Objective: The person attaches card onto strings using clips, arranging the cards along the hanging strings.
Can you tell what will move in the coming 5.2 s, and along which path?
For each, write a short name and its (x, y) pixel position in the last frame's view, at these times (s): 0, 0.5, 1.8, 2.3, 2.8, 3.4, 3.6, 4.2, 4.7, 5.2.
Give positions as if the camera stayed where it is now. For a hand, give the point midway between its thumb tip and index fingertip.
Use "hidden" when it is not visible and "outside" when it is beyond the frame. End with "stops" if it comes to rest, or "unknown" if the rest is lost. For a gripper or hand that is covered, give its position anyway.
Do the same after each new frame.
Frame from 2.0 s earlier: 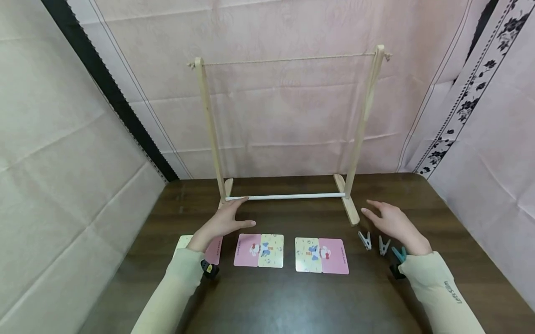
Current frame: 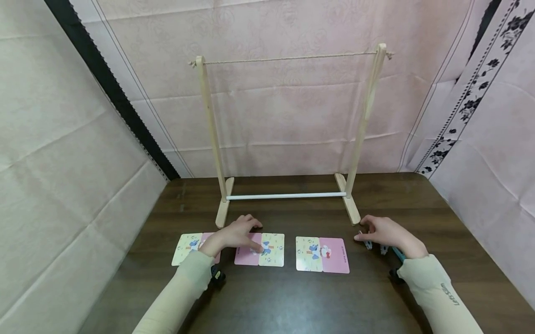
pink and yellow cartoon card: (259, 250) (259, 250) (260, 247) (260, 242) (259, 238) (261, 231) (262, 228) (266, 209) (270, 186) (281, 157)
left hand: (261, 238) (261, 241) (261, 239) (261, 235) (260, 231) (259, 223) (258, 221) (261, 202) (262, 181) (271, 156)

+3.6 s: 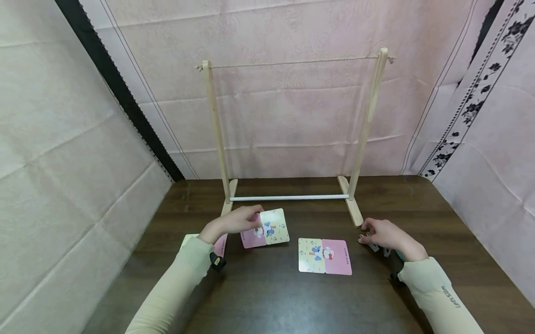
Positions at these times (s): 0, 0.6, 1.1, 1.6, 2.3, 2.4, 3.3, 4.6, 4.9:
pink and yellow cartoon card: (265, 228) (269, 210) (273, 187) (285, 159) (290, 115) (290, 109) (286, 99) stops
gray clothespin: (371, 243) (371, 243) (372, 244) (371, 243) (372, 243) (372, 243) (372, 240) (383, 190) (384, 177)
left hand: (262, 222) (265, 203) (265, 182) (274, 157) (277, 114) (276, 110) (275, 100) stops
right hand: (359, 236) (359, 236) (360, 237) (360, 237) (361, 237) (361, 237) (362, 234) (375, 188) (377, 172)

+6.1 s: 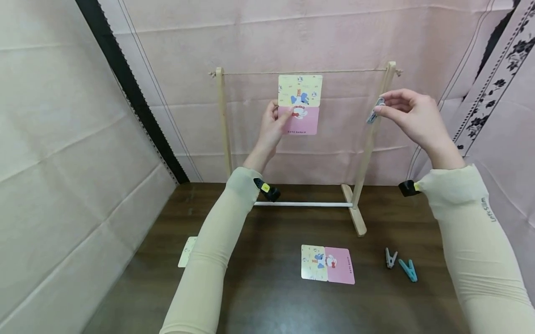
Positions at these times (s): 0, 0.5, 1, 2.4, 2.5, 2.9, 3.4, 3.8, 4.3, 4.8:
gray clothespin: (376, 110) (366, 86) (356, 62) (320, 51) (317, 52) (312, 57) (309, 64) (308, 66) (306, 68) (305, 70)
right hand: (375, 105) (371, 79) (361, 53) (322, 36) (319, 37) (314, 44) (311, 48) (308, 52) (305, 55) (302, 57)

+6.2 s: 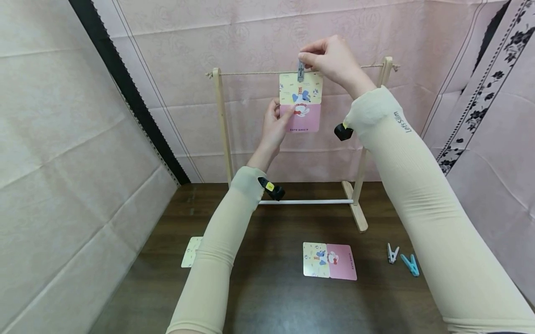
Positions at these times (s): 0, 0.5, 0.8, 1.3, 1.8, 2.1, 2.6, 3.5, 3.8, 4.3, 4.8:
left hand: (290, 104) (290, 104) (290, 104) (291, 106) (289, 112) (285, 121) (273, 130) (238, 146) (224, 154) (203, 174) (200, 193)
right hand: (298, 54) (298, 54) (299, 53) (302, 53) (312, 49) (318, 56) (334, 66) (379, 106) (388, 121) (393, 147) (397, 173)

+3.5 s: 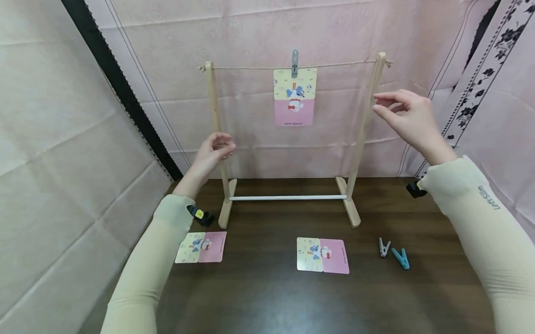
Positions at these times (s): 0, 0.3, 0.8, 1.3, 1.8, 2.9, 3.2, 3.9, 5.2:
left hand: (231, 141) (217, 150) (196, 170) (193, 190) (194, 202) (205, 230) (206, 234) (206, 240) (207, 241)
right hand: (372, 102) (381, 117) (385, 143) (389, 169) (391, 187) (383, 214) (381, 222) (378, 236) (376, 241)

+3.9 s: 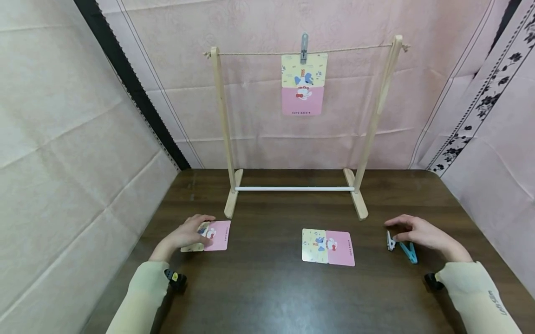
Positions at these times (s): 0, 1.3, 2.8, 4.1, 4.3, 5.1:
pink and yellow cartoon card: (206, 236) (206, 235) (201, 234) (200, 222) (202, 216) (217, 176)
white clothespin: (391, 241) (390, 243) (386, 242) (383, 230) (384, 228) (386, 215)
left hand: (212, 230) (213, 232) (207, 230) (198, 214) (199, 208) (211, 171)
right hand: (386, 230) (384, 235) (384, 237) (383, 227) (384, 225) (387, 210)

